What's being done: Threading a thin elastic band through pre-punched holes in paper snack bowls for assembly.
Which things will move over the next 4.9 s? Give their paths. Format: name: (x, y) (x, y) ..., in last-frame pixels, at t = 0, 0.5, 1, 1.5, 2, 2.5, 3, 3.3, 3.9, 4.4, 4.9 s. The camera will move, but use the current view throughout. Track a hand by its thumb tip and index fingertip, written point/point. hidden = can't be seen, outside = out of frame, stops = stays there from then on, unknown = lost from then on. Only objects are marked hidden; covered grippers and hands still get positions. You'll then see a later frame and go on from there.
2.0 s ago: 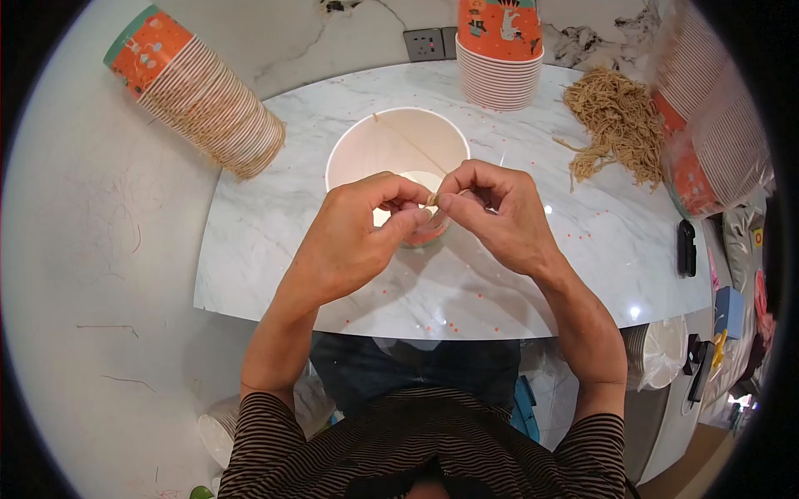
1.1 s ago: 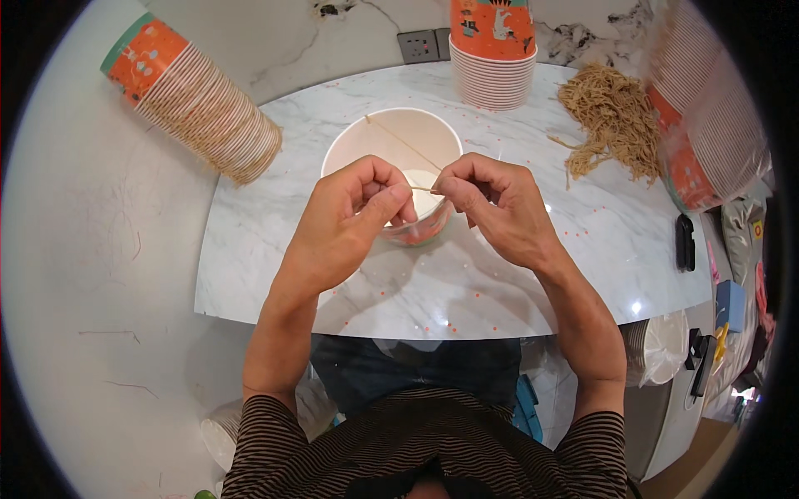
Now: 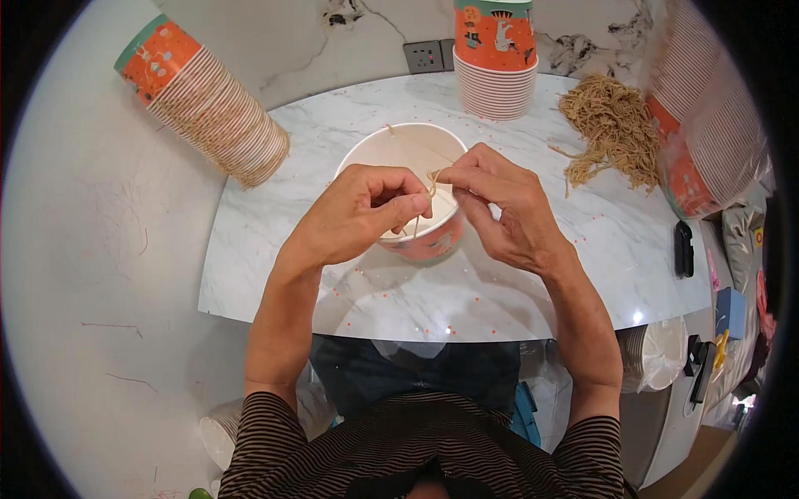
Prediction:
orange printed paper bowl: (409, 180) (406, 173) (401, 171) (403, 170) (406, 165) (414, 163) (414, 159) (415, 159) (414, 161) (413, 163) (407, 163)
thin tan elastic band: (433, 181) (432, 185) (428, 186) (430, 189) (426, 200) (432, 201) (442, 157) (441, 158) (435, 155) (440, 169) (432, 169)
left hand: (425, 204)/(423, 216) (424, 203)/(428, 216) (414, 197)/(414, 203) (416, 211)/(417, 217) (419, 220)/(403, 220) (417, 223)/(425, 206) (418, 208)/(428, 185) (417, 205)/(420, 195) (410, 194)/(405, 195) (418, 203)/(417, 201) (416, 201)/(414, 197)
right hand: (462, 198)/(443, 182) (452, 203)/(442, 179) (447, 202)/(435, 171) (439, 214)/(432, 196) (448, 206)/(448, 200) (445, 207)/(445, 200) (442, 210)/(442, 209) (448, 207)/(440, 205) (437, 206)/(434, 176) (432, 215)/(432, 209) (436, 216)/(432, 212)

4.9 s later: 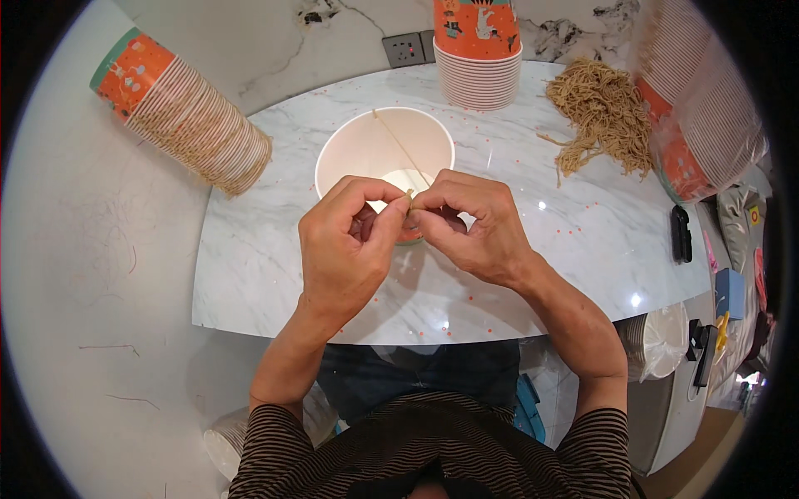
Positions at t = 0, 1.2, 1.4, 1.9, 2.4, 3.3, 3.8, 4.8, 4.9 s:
orange printed paper bowl: (388, 163) (391, 163) (392, 162) (397, 160) (399, 160) (415, 174) (390, 175) (143, 30) (121, 24)
thin tan elastic band: (416, 168) (415, 167) (416, 162) (426, 162) (436, 163) (449, 181) (410, 187) hidden hidden
left hand: (400, 203)/(398, 199) (398, 209)/(399, 214) (403, 206)/(402, 212) (402, 196)/(402, 194) (388, 206)/(398, 200) (386, 220)/(382, 215) (359, 189)/(353, 174) (262, 202)/(252, 197) (282, 203)/(272, 192)
right hand: (422, 217)/(418, 213) (421, 214)/(422, 209) (417, 214)/(423, 203) (427, 208)/(427, 207) (442, 180)/(438, 190) (489, 149)/(484, 140) (448, 204)/(448, 192) outside unknown

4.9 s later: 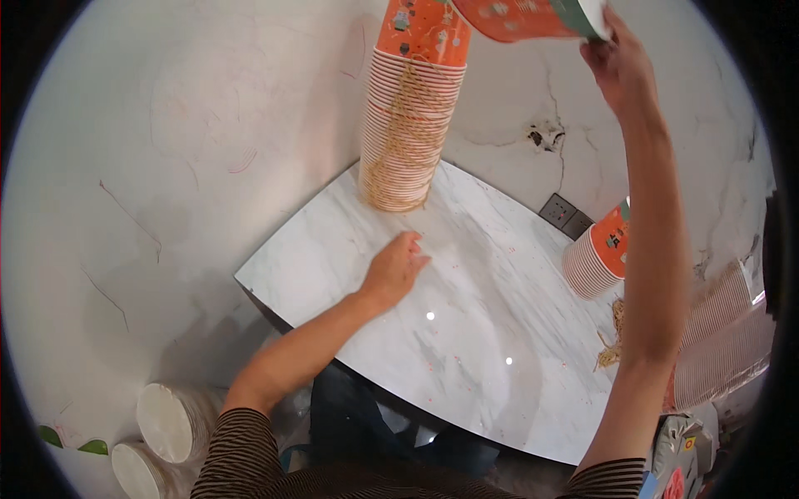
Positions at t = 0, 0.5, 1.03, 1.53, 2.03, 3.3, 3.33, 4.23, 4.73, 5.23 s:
orange printed paper bowl: (531, 15) (427, 4) (433, 30) (430, 23) stops
orange printed paper bowl: (612, 238) (612, 238) (612, 238) (612, 238) (615, 236) (618, 236) (619, 235) (575, 282) (529, 289) (525, 292)
thin tan elastic band: hidden (435, 11) (450, 33) hidden hidden hidden hidden hidden hidden hidden
left hand: (420, 256)/(417, 240) (429, 287)/(427, 262) (433, 314)/(437, 284) (428, 299)/(431, 279) (443, 303)/(446, 293) (589, 288)/(602, 275) (589, 288)/(601, 275) (579, 307)/(590, 281) (538, 341)/(554, 330) (571, 374)/(581, 354)
right hand: (609, 11)/(590, 8) outside outside (499, 61)/(504, 74) (626, 223)/(633, 216) (636, 216)/(634, 215) (638, 214)/(637, 213) (604, 314)/(593, 308) (598, 362)/(596, 354) (591, 359)/(595, 358)

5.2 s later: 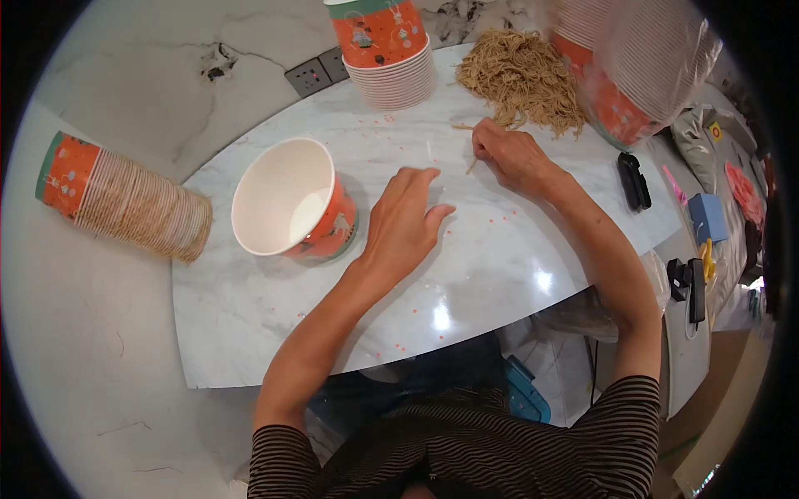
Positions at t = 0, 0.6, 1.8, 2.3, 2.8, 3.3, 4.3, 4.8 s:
thin tan elastic band: hidden hidden hidden hidden (485, 130) (467, 133) (420, 217) (400, 243)
left hand: (448, 209)/(437, 178) (467, 161)/(456, 160) (423, 273)/(417, 273) (479, 208)/(475, 198) (483, 118)/(484, 118) (433, 122)/(446, 122) (329, 291)/(352, 278) (313, 308)/(329, 297)
right hand: (487, 155)/(487, 151) (488, 145)/(484, 137) (492, 114)/(493, 111) (494, 113)/(496, 110) (487, 124)/(481, 127) (517, 87)/(506, 58) (354, 289)/(335, 265) (332, 309)/(335, 311)

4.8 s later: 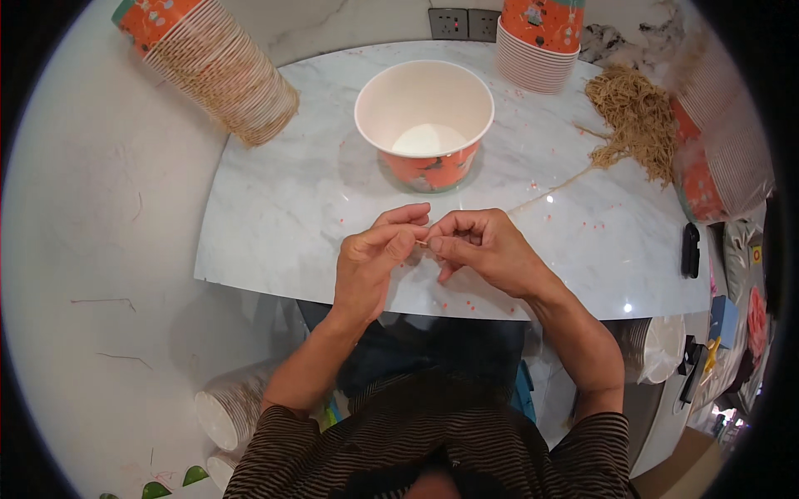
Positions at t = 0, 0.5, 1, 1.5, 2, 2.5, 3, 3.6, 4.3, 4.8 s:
orange printed paper bowl: (424, 125) (424, 125) (413, 133) (418, 135) (423, 136) (429, 138) (426, 137) (422, 139) (428, 147) (422, 143)
thin tan elastic band: (524, 205) (572, 178) (563, 184) (561, 184) (559, 187) (559, 188) (559, 189) (558, 190) (562, 186) (546, 187)
left hand: (408, 234)/(426, 229) (406, 177)/(411, 145) (439, 180)/(444, 142) (444, 186)/(451, 140) (456, 189)/(456, 144) (460, 184)/(470, 154) (456, 174)/(463, 172) (451, 168)/(445, 169) (445, 144)/(443, 138) (449, 138)/(453, 140)
right hand: (431, 241)/(426, 245) (482, 192)/(481, 200) (479, 189)/(484, 184) (476, 192)/(483, 187) (477, 192)/(479, 180) (480, 190)/(482, 177) (481, 194)/(481, 181) (481, 199)/(487, 160) (459, 181)/(451, 174) (470, 183)/(470, 158)

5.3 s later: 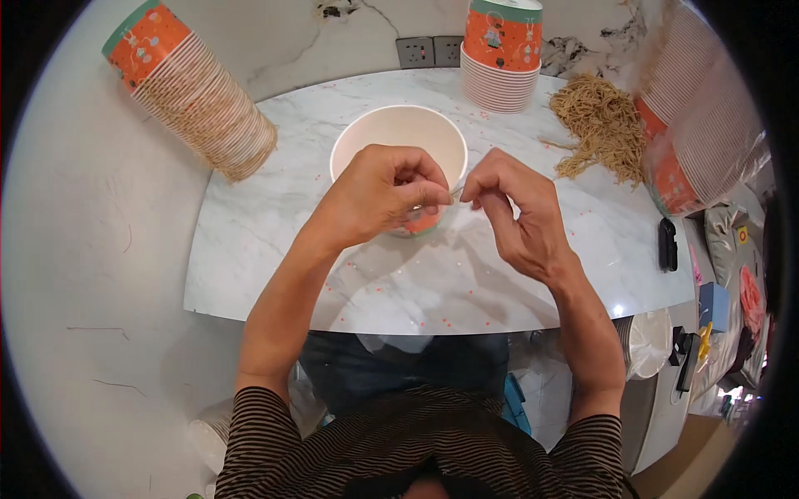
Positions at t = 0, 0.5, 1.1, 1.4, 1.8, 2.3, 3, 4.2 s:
thin tan elastic band: (458, 190) (461, 193) (449, 207) (455, 222) (457, 224) (473, 206) (470, 208) (467, 212)
left hand: (438, 187)/(438, 183) (442, 182)/(438, 192) (436, 197)/(443, 167) (437, 201)/(453, 181) (437, 195)/(444, 195) (435, 185)/(433, 183) (440, 199)/(433, 206) (432, 200)/(437, 182)
right hand: (486, 192)/(476, 180) (455, 210)/(461, 198) (455, 205)/(458, 205) (458, 198)/(458, 203) (452, 201)/(443, 196) (451, 207)/(449, 200) (456, 208)/(454, 197) (478, 188)/(475, 196)

